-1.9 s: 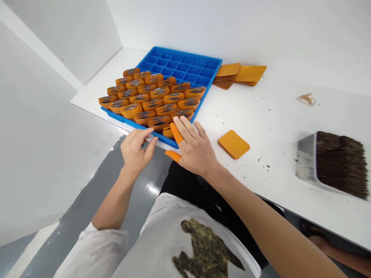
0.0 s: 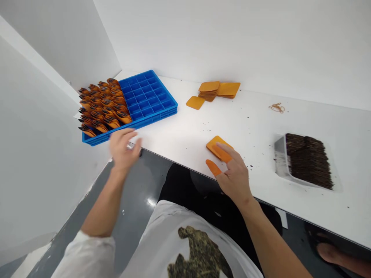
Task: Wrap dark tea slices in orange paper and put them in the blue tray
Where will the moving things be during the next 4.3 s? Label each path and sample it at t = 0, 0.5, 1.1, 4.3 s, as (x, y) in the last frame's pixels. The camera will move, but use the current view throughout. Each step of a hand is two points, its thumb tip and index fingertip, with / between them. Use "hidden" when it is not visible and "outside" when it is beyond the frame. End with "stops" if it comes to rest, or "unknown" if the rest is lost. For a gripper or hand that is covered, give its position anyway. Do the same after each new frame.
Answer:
blue compartment tray: (129, 105) (128, 110) (134, 127) (124, 114)
orange paper pouch: (195, 102) (195, 102) (195, 102) (208, 99)
left hand: (139, 137)/(136, 132) (174, 123)/(167, 121) (168, 157)/(152, 163) (200, 106)/(192, 107)
right hand: (208, 160)/(212, 146) (237, 179)/(247, 162) (223, 180)/(233, 161) outside

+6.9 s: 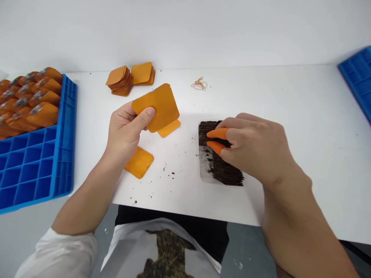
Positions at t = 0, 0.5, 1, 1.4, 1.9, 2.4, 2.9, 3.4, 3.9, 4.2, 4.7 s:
orange paper pouch: (157, 107) (157, 107) (158, 108) (157, 108) (159, 108) (162, 112) (161, 112) (161, 112) (165, 118) (175, 118) (177, 123)
dark tea slice: hidden hidden hidden hidden hidden hidden hidden hidden hidden (205, 147) (232, 134)
left hand: (153, 108)/(149, 109) (153, 107)/(149, 109) (153, 107)/(148, 109) (153, 107)/(147, 109) (155, 108)/(147, 109) (158, 114)/(152, 114) (160, 115)/(156, 115) (159, 115)/(156, 116) (166, 121)/(162, 119) (171, 128)/(168, 130) (171, 129)/(162, 134)
right hand: (217, 136)/(212, 143) (214, 138)/(216, 149) (215, 138)/(215, 148) (215, 138)/(213, 143) (217, 144)/(215, 148) (215, 141)/(216, 149) (213, 144)/(217, 155) (213, 145)/(216, 154) (220, 146)/(219, 155) (223, 146)/(224, 155) (235, 136)/(251, 132)

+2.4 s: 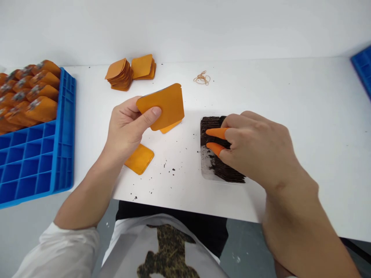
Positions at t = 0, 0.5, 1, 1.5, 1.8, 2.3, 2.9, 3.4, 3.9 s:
orange paper pouch: (162, 107) (162, 106) (161, 107) (167, 113) (178, 113) (181, 115) (187, 115) (190, 128) (192, 123)
dark tea slice: hidden hidden hidden hidden (207, 144) (237, 128) (198, 126) (192, 132) (193, 125)
left hand: (159, 108)/(152, 109) (160, 109)/(157, 110) (160, 109)/(157, 111) (167, 115)/(163, 114) (172, 123)/(169, 126) (172, 125)/(162, 130) (175, 128)/(172, 132) (182, 135)/(182, 136) (179, 131)/(180, 130)
right hand: (217, 137)/(218, 146) (215, 140)/(219, 151) (215, 141)/(218, 150) (222, 142)/(221, 151) (225, 142)/(226, 151) (240, 131)/(258, 126) (214, 128)/(208, 134) (217, 127)/(204, 126) (221, 123)/(205, 126)

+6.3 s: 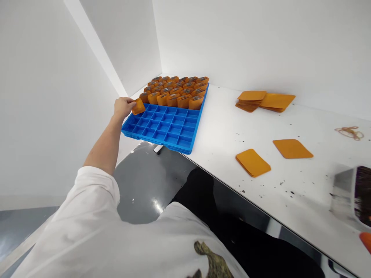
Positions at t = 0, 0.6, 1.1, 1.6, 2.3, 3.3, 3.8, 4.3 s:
orange paper pouch: (253, 162) (253, 162) (253, 162) (253, 162) (262, 162) (282, 166) (294, 176) (309, 188)
dark tea slice: hidden hidden hidden hidden hidden outside (347, 194) (313, 187)
left hand: (134, 105)/(135, 104) (137, 110)/(136, 108) (240, 175)/(245, 170) (258, 172)/(254, 170) (254, 162)/(253, 165) (275, 168)/(258, 165) (285, 181)/(265, 178) (297, 192)/(280, 186)

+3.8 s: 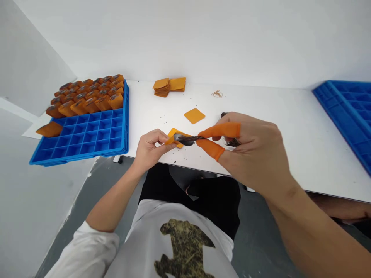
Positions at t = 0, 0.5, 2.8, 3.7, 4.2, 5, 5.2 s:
orange paper pouch: (194, 116) (194, 116) (194, 116) (197, 113) (202, 106) (190, 120) (191, 120)
left hand: (177, 144)/(169, 148) (177, 150)/(173, 150) (63, 128)/(55, 122) (192, 120)/(189, 115) (193, 112)/(192, 111) (184, 124)/(182, 124) (184, 124)/(182, 125)
right hand: (203, 137)/(198, 138) (196, 143)/(186, 141) (231, 118)/(231, 119) (233, 118)/(229, 123) (228, 124)/(230, 124) (227, 123)/(236, 118) (231, 119)/(236, 117)

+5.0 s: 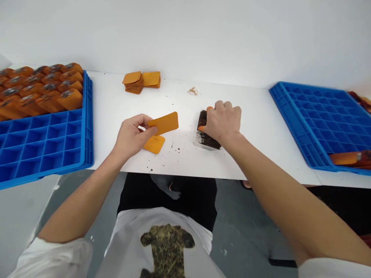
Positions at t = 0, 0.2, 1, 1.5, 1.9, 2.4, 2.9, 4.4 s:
orange paper pouch: (163, 124) (164, 124) (163, 127) (161, 130) (156, 132) (171, 234) (164, 230) (155, 202)
dark tea slice: hidden hidden hidden (210, 115) (213, 113) (225, 132) (225, 135) hidden
left hand: (156, 129)/(154, 128) (156, 130)/(154, 129) (156, 132)/(154, 132) (154, 132)/(152, 130) (152, 134)/(149, 130) (163, 227)/(172, 234) (164, 231)/(164, 235) (155, 203)/(155, 207)
right hand: (202, 124)/(210, 117) (205, 119)/(210, 117) (208, 118)/(212, 116) (212, 117)/(210, 114) (217, 115)/(220, 111) (226, 134)/(234, 132) (227, 138)/(232, 138) unknown

